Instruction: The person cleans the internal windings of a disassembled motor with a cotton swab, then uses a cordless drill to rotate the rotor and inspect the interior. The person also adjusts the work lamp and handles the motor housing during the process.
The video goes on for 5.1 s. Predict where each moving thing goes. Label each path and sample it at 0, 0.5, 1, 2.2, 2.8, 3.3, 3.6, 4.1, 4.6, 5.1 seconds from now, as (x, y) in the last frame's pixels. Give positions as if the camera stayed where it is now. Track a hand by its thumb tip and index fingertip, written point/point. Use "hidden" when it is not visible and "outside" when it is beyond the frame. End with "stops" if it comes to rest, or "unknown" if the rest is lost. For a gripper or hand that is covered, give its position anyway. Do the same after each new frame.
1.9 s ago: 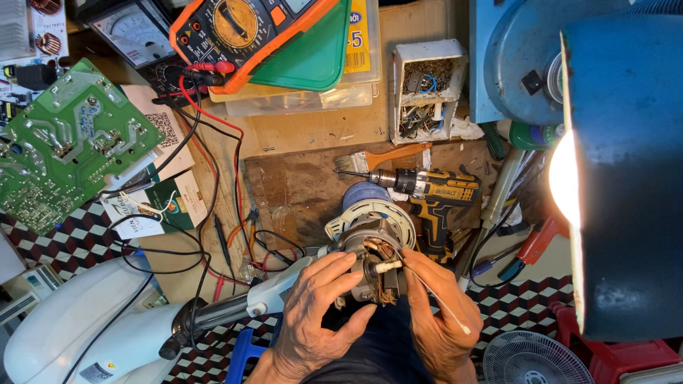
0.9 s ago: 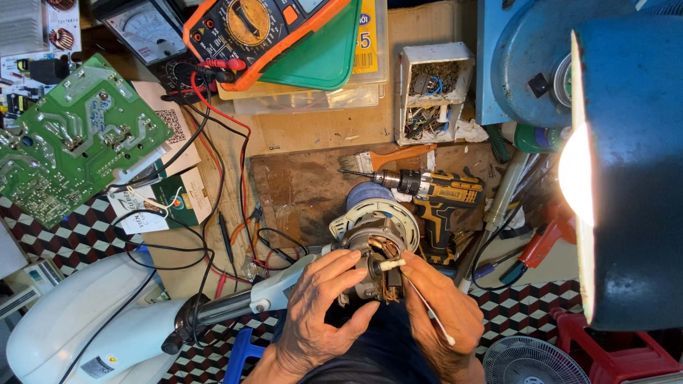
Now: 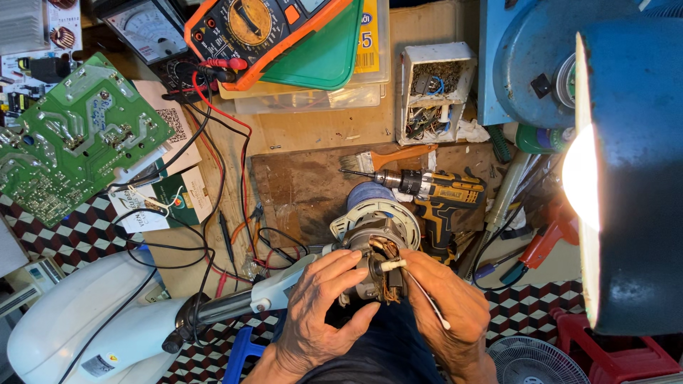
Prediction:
white cotton swab: (426, 297) (439, 276) (443, 272) (426, 295) (431, 284) (424, 269) (430, 262) (393, 299) (388, 296) (373, 300)
left hand: (377, 307)/(359, 271) (377, 308)/(360, 270) (376, 308)/(359, 270) (375, 307)/(359, 269) (376, 306)/(359, 269) (375, 303)/(359, 266) (372, 289)/(355, 258) (397, 303)/(379, 277) (394, 287)/(382, 276) (374, 315)/(356, 297)
right hand: (407, 271)/(409, 256) (413, 260)/(418, 242) (408, 257)/(414, 241) (404, 262)/(406, 248) (407, 255)/(408, 241) (406, 256)/(409, 242) (405, 253)/(407, 241) (456, 281)/(465, 251) (484, 262)/(478, 238) (482, 250)/(467, 234)

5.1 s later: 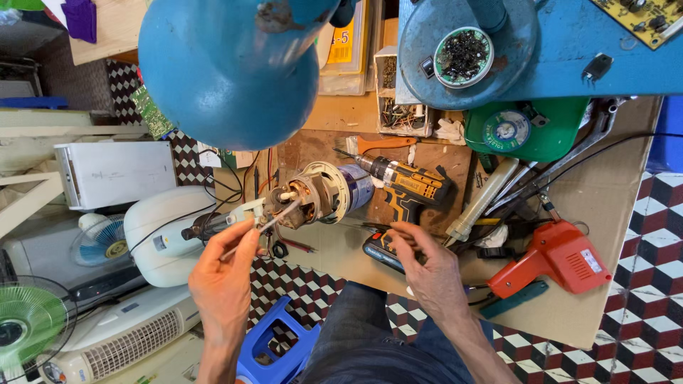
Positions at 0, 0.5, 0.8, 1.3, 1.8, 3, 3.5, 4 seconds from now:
white cotton swab: (259, 230) (317, 280) (393, 239) (475, 218) hidden hidden (439, 70) (522, 15)
blue gooseneck desk lamp: (235, 59) (235, 59) (235, 59) (235, 59) (292, 38) (301, 96) (300, 113) (300, 102)
small round tin of dark parts: (463, 57) (463, 57) (463, 57) (463, 57) (446, 67) (443, 61) (479, 56) (564, 29)
left hand: (252, 239)/(248, 223) (325, 281)/(307, 249) (345, 267)/(346, 242) (275, 258)/(281, 247) (336, 101)/outside (347, 130)/outside (344, 141)/(265, 24) (345, 135)/(269, 24)
right hand: (395, 245)/(392, 230) (341, 261)/(334, 242) (365, 248)/(356, 236) (434, 220)/(425, 204) (436, 105)/(435, 86) (417, 97)/(416, 84) (460, 79)/(461, 66) (548, 55)/(551, 37)

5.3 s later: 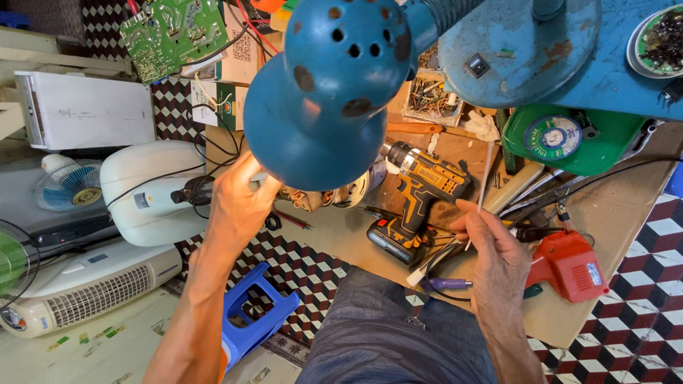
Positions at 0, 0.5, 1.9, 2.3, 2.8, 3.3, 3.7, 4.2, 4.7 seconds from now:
white cotton swab: (482, 192) (428, 203) (351, 266) (343, 278) (338, 303) (390, 299) (368, 319) (346, 306) (355, 308)
left hand: (281, 167)/(278, 157) (305, 157)/(307, 141) (300, 252)/(317, 252) (306, 251)/(318, 251) (322, 244)/(336, 242) (323, 251)/(349, 249) (295, 277)/(325, 268) (288, 254)/(309, 253) (300, 260)/(316, 256)
right hand: (473, 218)/(463, 203) (405, 233)/(392, 219) (318, 258)/(313, 239) (322, 265)/(325, 251) (331, 278)/(339, 263) (374, 286)/(369, 268) (351, 304)/(353, 280) (327, 290)/(329, 266) (328, 291)/(330, 267)

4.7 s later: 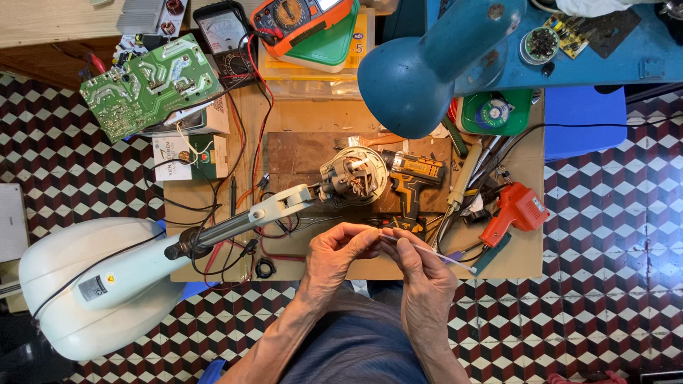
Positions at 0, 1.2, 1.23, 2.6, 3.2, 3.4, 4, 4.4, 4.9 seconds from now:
white cotton swab: (431, 251) (428, 239) (426, 239) (410, 243) (402, 231) (389, 220) (363, 220) (358, 225) (363, 220)
left hand: (368, 235)/(375, 232) (361, 242)/(370, 237) (360, 242)/(370, 238) (342, 231)/(355, 229) (285, 190)/(299, 188) (289, 190)/(295, 185) (307, 203)/(304, 187) (311, 187)/(310, 171) (325, 168)/(330, 166)
right hand: (406, 245)/(396, 231) (404, 241)/(393, 227) (404, 241)/(392, 227) (394, 242)/(387, 230) (382, 212)/(386, 196) (372, 205)/(375, 189) (352, 202)/(354, 186) (349, 205)/(352, 188) (354, 199)/(357, 183)

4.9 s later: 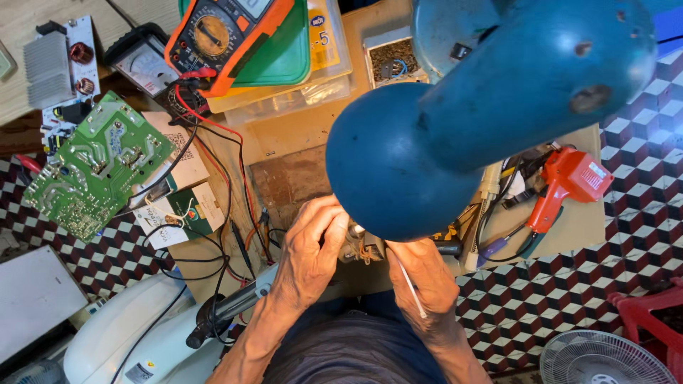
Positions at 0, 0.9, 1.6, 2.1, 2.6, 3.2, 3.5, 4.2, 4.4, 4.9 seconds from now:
white cotton swab: (410, 286) (424, 289) (426, 296) (440, 288) (403, 298) (403, 275) (394, 272) (375, 274) (357, 266) (359, 251)
left hand: (342, 219)/(347, 210) (343, 220)/(342, 208) (341, 217)/(342, 204) (331, 220)/(335, 213) (326, 229)/(330, 214) (321, 236)/(316, 214) (321, 237)/(315, 215) (318, 227)/(313, 209) (326, 224)/(325, 205) (298, 212)/(300, 187)
right hand: (390, 251)/(390, 235) (396, 254)/(397, 242) (403, 262)/(397, 258) (408, 253)/(410, 245) (380, 257)/(377, 240) (381, 244)/(378, 228) (372, 237)/(363, 224) (363, 239)/(348, 225) (351, 246)/(335, 228) (360, 249)/(346, 235)

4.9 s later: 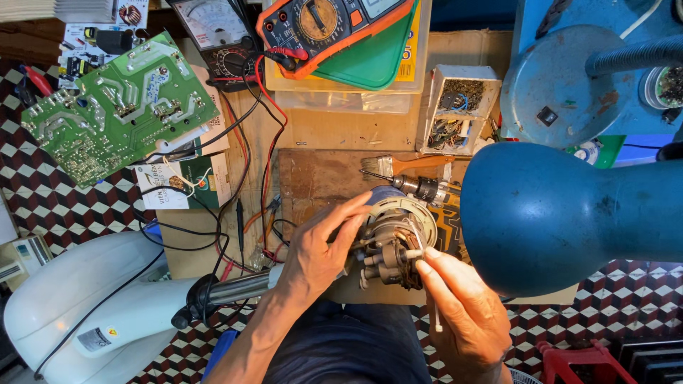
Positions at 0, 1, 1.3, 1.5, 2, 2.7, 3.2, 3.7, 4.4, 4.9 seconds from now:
white cotton swab: (431, 279) (413, 282) (413, 279) (411, 278) (415, 272) (408, 274) (416, 278) (435, 253) (420, 207) (413, 192)
left hand: (360, 220)/(367, 196) (373, 237)/(378, 221) (383, 237)/(386, 225) (384, 233)/(391, 222) (386, 237)/(399, 228) (385, 241)/(400, 229) (386, 241)/(400, 228) (372, 232)/(383, 209) (361, 232)/(368, 213) (364, 231)/(371, 214)
right hand: (428, 276)/(424, 262) (412, 286)/(403, 268) (412, 282)/(403, 263) (409, 278)/(402, 260) (408, 273)/(405, 253) (412, 279)/(396, 253) (407, 264)/(403, 247) (416, 244)/(415, 225) (407, 226)/(411, 216) (422, 225)/(423, 217)

